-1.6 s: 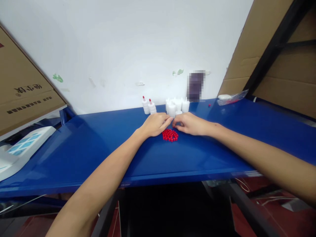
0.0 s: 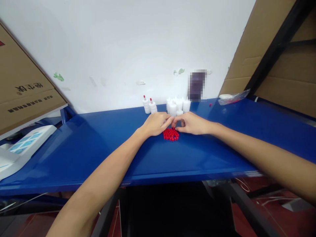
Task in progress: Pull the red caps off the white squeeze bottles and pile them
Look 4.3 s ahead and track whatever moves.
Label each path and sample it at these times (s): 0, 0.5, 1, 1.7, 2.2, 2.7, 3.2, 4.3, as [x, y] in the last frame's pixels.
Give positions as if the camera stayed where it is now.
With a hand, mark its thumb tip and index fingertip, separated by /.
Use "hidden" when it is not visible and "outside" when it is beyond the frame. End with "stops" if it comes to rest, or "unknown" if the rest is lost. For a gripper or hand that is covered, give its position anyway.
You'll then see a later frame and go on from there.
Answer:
white squeeze bottle: hidden hidden [170, 116] [170, 115] [183, 107] [185, 109] hidden hidden
left hand: [173, 119]/[168, 125] [172, 118]/[168, 125] [172, 119]/[172, 116] [174, 119]/[173, 112] [169, 112]/[168, 116] [170, 114]/[169, 118] [166, 115]/[167, 118] [172, 123]/[171, 125]
right hand: [177, 129]/[173, 129] [175, 124]/[174, 124] [177, 114]/[182, 120] [176, 117]/[169, 119] [188, 106]/[182, 105] [185, 112]/[180, 105] [182, 116]/[178, 106] [172, 120]/[178, 125]

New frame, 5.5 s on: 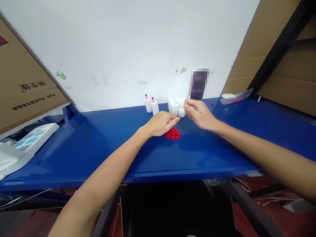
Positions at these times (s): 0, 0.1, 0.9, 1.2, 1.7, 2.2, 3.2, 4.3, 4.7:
white squeeze bottle: hidden hidden hidden hidden hidden hidden [171, 113] [187, 106] [187, 108]
left hand: [180, 119]/[171, 127] [178, 118]/[170, 125] [175, 116]/[168, 123] [175, 116]/[168, 124] [175, 116]/[168, 125] [175, 117]/[168, 124] [170, 113]/[174, 107] [170, 114]/[172, 108] [168, 115]/[172, 112]
right hand: [183, 107]/[190, 113] [182, 110]/[187, 115] [182, 130]/[184, 130] [181, 131]/[183, 130] [181, 131]/[183, 131] [182, 130]/[182, 130] [180, 122]/[170, 115] [188, 108]/[182, 102] [187, 110]/[181, 103]

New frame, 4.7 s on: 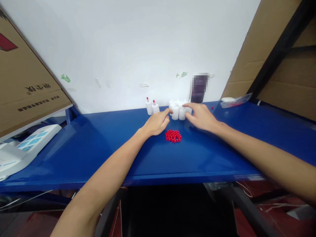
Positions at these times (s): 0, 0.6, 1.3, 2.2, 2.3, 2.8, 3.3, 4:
small red cap: hidden hidden [177, 118] hidden hidden hidden hidden [181, 132]
left hand: [169, 117]/[173, 114] [169, 118]/[176, 114] [175, 123]/[175, 125] [177, 122]/[175, 125] [177, 123]/[175, 125] [177, 121]/[175, 126] [179, 116]/[174, 126] [174, 119]/[168, 127]
right hand: [187, 113]/[182, 106] [185, 114]/[178, 109] [175, 120]/[180, 124] [178, 119]/[183, 125] [177, 119]/[183, 126] [178, 119]/[183, 125] [180, 113]/[183, 120] [183, 134]/[189, 135]

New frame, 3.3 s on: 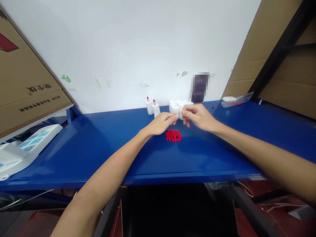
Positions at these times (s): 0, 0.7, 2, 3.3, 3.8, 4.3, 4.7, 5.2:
white squeeze bottle: hidden hidden hidden [174, 118] [189, 104] [189, 108] [189, 109] hidden
white squeeze bottle: [157, 110] [157, 110] [157, 110] [157, 110] [157, 110] [157, 111] [159, 113] [164, 115]
small red cap: [154, 101] [154, 101] [154, 101] [154, 101] [154, 101] [155, 101] [159, 102] [166, 105]
left hand: [180, 116]/[175, 126] [175, 119]/[168, 127] [175, 120]/[167, 128] [180, 122]/[178, 116] [160, 105]/[156, 102] [159, 106]/[156, 99] [161, 108]/[160, 106] [166, 109]/[168, 107]
right hand: [180, 112]/[184, 120] [184, 133]/[190, 134] [183, 132]/[185, 133] [177, 118]/[183, 122] [192, 102]/[194, 108] [193, 103]/[194, 107] [186, 105]/[188, 109] [187, 109]/[194, 115]

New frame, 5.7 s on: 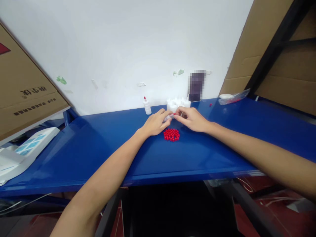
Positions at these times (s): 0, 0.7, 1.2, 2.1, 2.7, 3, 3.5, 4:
small red cap: [174, 114] hidden hidden [181, 131] stops
right hand: [174, 117]/[178, 118] [176, 114]/[180, 119] [177, 123]/[182, 125] [184, 132]/[189, 133] stops

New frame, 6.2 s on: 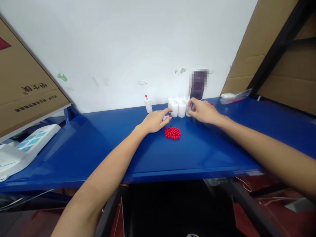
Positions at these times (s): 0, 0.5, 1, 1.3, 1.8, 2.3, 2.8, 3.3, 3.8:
left hand: [171, 118]/[172, 112] [171, 119]/[172, 113] [171, 119]/[172, 113] [171, 118]/[172, 112] [172, 118]/[173, 110] [174, 122]/[181, 106] [175, 120]/[175, 122] [168, 116]/[170, 117] [168, 118]/[166, 121]
right hand: [190, 113]/[188, 108] [184, 116]/[186, 117] [188, 113]/[189, 115] [189, 114]/[189, 115] [188, 112]/[185, 114] [174, 119]/[181, 123] [176, 115]/[177, 123] [177, 116]/[185, 121] [179, 127]/[185, 127]

